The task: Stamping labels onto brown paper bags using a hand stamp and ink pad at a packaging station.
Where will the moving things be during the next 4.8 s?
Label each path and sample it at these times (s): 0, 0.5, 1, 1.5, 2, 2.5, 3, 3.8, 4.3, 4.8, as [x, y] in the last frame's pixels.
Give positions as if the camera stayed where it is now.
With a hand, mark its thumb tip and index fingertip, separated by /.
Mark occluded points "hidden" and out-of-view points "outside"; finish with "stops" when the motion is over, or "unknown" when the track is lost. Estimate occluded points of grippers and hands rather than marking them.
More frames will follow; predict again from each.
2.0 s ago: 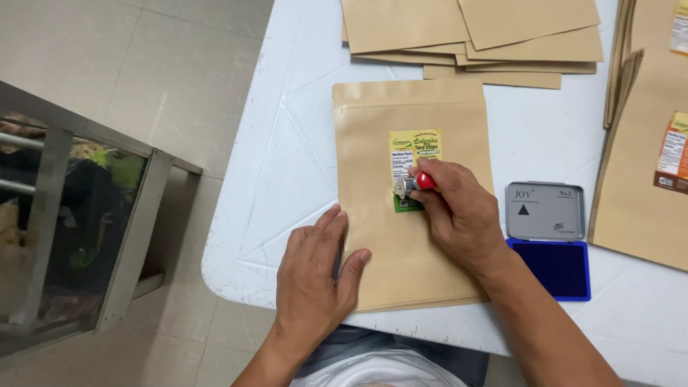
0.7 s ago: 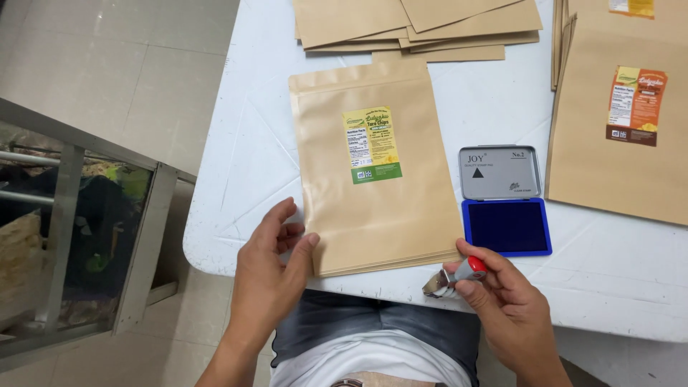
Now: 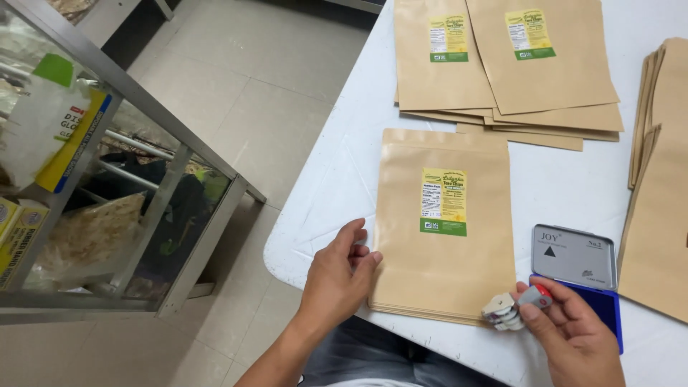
red-topped hand stamp: [516, 306] [508, 318] [511, 319] [537, 343] [528, 350] [538, 354] [608, 317] [450, 208] [434, 205] [432, 208]
brown bag with yellow-green label: [443, 224] [442, 221] [445, 220] [442, 197] [459, 30] [486, 95] stops
left hand: [376, 256]/[362, 221] [377, 252]/[362, 220] [381, 257]/[376, 252] [357, 224]/[348, 227] [391, 81]/[383, 81] [423, 137]/[420, 130] [372, 259]/[370, 233] [367, 255]/[364, 243] stops
right hand: [525, 310]/[533, 281] [515, 325]/[524, 294] [520, 322]/[527, 292] [552, 347]/[547, 315] [538, 351]/[536, 322] [551, 358]/[548, 326] [610, 324]/[633, 306] [458, 215]/[463, 188] [440, 212]/[442, 186] [438, 214]/[439, 190]

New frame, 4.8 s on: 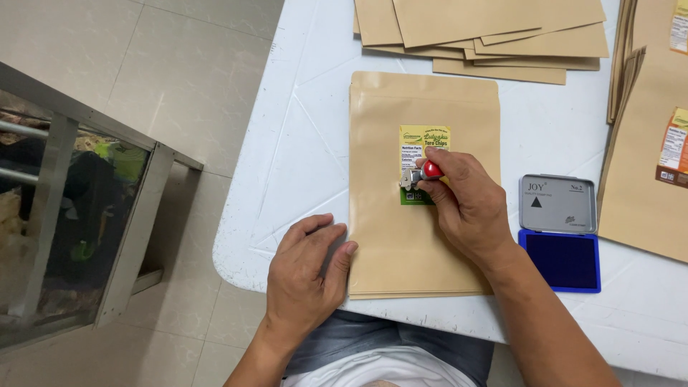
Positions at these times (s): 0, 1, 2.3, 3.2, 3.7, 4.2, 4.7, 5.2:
red-topped hand stamp: [420, 175] [502, 235] [487, 267] [486, 268] [483, 270] [532, 319] [576, 323] [650, 281]
brown bag with yellow-green label: [424, 185] [424, 185] [428, 180] [437, 173] [447, 172] [453, 153] outside [550, 9]
left hand: [350, 244]/[343, 231] [329, 249]/[316, 219] [374, 310]/[355, 231] [370, 300]/[363, 236] [362, 253]/[363, 219] [359, 229]/[364, 208] outside [401, 167]/[397, 147]
right hand: [426, 181]/[429, 153] [511, 246]/[531, 209] [501, 274]/[506, 236] [500, 275]/[506, 238] [497, 278]/[503, 240] [550, 329]/[550, 280] [588, 337]/[593, 296] [645, 295]/[686, 267]

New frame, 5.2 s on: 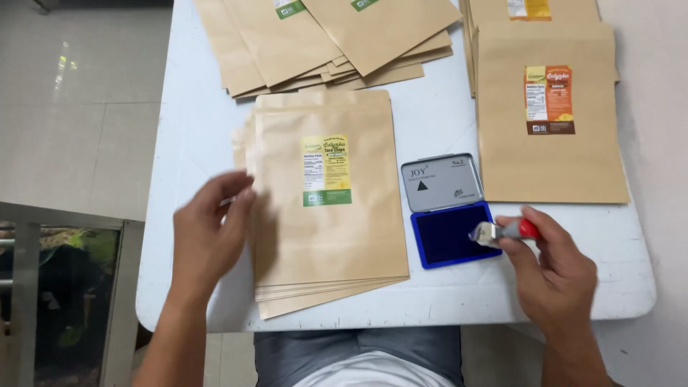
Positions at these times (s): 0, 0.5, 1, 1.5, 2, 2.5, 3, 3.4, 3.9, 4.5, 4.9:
red-topped hand stamp: [503, 232] [460, 234] [395, 267] [393, 252] [306, 200] [286, 200] [287, 201] [285, 203] [315, 189] [381, 272] [385, 271]
brown bag with yellow-green label: [329, 188] [329, 188] [325, 186] [322, 203] stops
left hand: [248, 193]/[248, 177] [257, 261]/[244, 237] [252, 279]/[246, 263] [277, 319]/[253, 288] [279, 319]/[255, 290] [281, 318]/[254, 290] [278, 317]/[253, 290] [277, 316]/[252, 285] [280, 321]/[249, 281] [255, 311]/[244, 274] [283, 328]/[242, 272]
right hand: [504, 246]/[524, 211] [469, 238]/[474, 204] [401, 260]/[394, 231] [397, 250]/[389, 219] [316, 206]/[308, 176] [298, 202]/[282, 178] [296, 205]/[284, 180] [295, 206]/[281, 184] [322, 196]/[321, 164] [388, 277]/[389, 242] [393, 275]/[393, 241]

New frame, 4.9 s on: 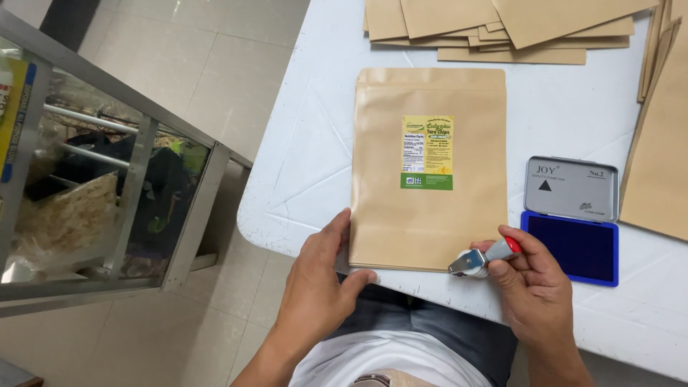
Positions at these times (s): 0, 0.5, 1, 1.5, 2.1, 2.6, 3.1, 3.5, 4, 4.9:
red-topped hand stamp: [484, 257] [479, 257] [485, 259] [488, 259] [487, 259] [486, 260] [494, 281] [488, 268] [476, 268] [594, 247]
brown bag with yellow-green label: [428, 169] [429, 168] [434, 166] [445, 159] [456, 153] [464, 149] [439, 83] outside outside outside
brown bag with yellow-green label: hidden hidden hidden hidden hidden hidden [517, 182] [517, 182] [459, 156] [436, 174]
left hand: [370, 276]/[344, 211] [357, 267]/[345, 215] [357, 255]/[348, 221] [361, 244]/[358, 220] [357, 223]/[361, 210] [374, 204]/[373, 179] [325, 163]/[324, 142] outside [401, 117]/[388, 99] [372, 174]/[363, 159]
right hand: [494, 263]/[502, 229] [489, 264]/[498, 230] [497, 265]/[506, 231] [500, 265]/[509, 231] [499, 266]/[506, 231] [497, 267]/[506, 232] [510, 288]/[515, 248] [502, 275]/[506, 238] [487, 274]/[489, 239] [595, 253]/[621, 230]

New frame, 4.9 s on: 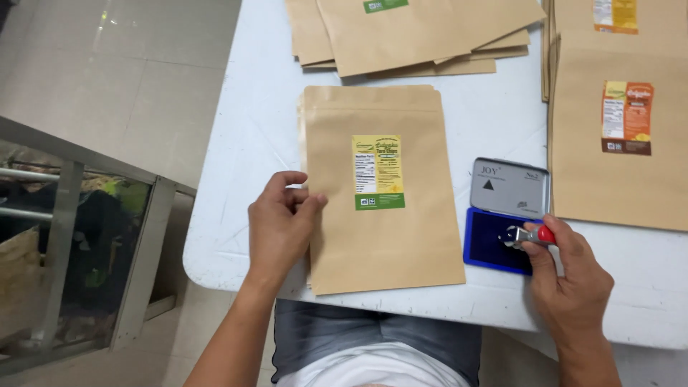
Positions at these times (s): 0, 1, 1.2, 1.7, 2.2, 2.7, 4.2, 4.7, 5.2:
red-topped hand stamp: [528, 236] [359, 174] [355, 177] [355, 179] [359, 180] [546, 286] [539, 234] [469, 198] [362, 167]
brown bag with yellow-green label: [381, 189] [371, 186] [371, 186] [371, 186] [371, 186] [361, 182] [482, 15] stops
brown bag with yellow-green label: hidden hidden hidden hidden hidden [453, 234] [378, 184] stops
left hand: [319, 197]/[309, 183] [318, 197]/[304, 180] [317, 197]/[304, 180] [318, 196]/[305, 179] [323, 199]/[303, 179] [292, 205]/[289, 190] [345, 262]/[327, 215] [358, 292]/[331, 237] [353, 290]/[326, 238]
right hand: [530, 242]/[547, 218] [364, 181]/[359, 152] [361, 183]/[355, 155] [361, 183]/[355, 156] [361, 185]/[359, 157] [560, 294]/[567, 256] [539, 244]/[559, 218] [472, 206]/[488, 173] [368, 174]/[364, 147]

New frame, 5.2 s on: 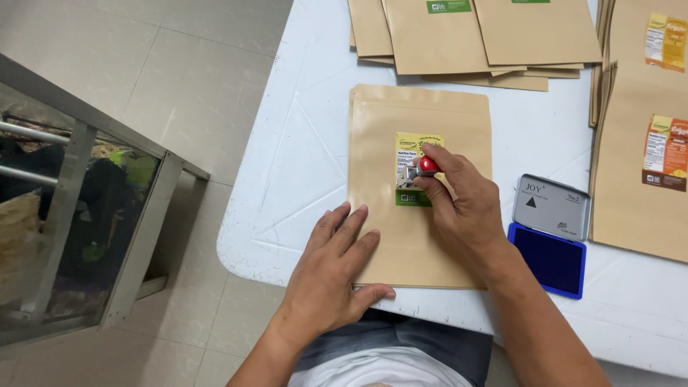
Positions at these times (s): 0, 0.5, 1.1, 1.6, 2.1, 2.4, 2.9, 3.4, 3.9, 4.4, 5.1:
red-topped hand stamp: [419, 170] [413, 174] [417, 177] [466, 268] [466, 269] [467, 270] [468, 268] [466, 268] [465, 269] [464, 270] [543, 337]
brown bag with yellow-green label: [419, 186] [419, 186] [419, 186] [419, 186] [422, 185] [426, 181] [427, 178] [427, 179] [444, 169] [439, 172] [418, 135]
left hand: [398, 294]/[374, 238] [398, 293]/[375, 237] [401, 297]/[380, 236] [363, 253]/[351, 219] [355, 230]/[357, 220] [363, 199]/[361, 216] [364, 202]/[366, 210] [367, 203]/[362, 207] [389, 215]/[372, 189] [384, 216]/[376, 201] [344, 171]/[348, 175]
right hand: [422, 178]/[426, 150] [418, 181]/[420, 154] [421, 183]/[425, 154] [476, 274]/[480, 239] [477, 275]/[479, 241] [479, 275]/[480, 241] [480, 273]/[481, 239] [479, 273]/[479, 239] [477, 274]/[477, 239] [476, 275]/[476, 241] [562, 343]/[552, 290]

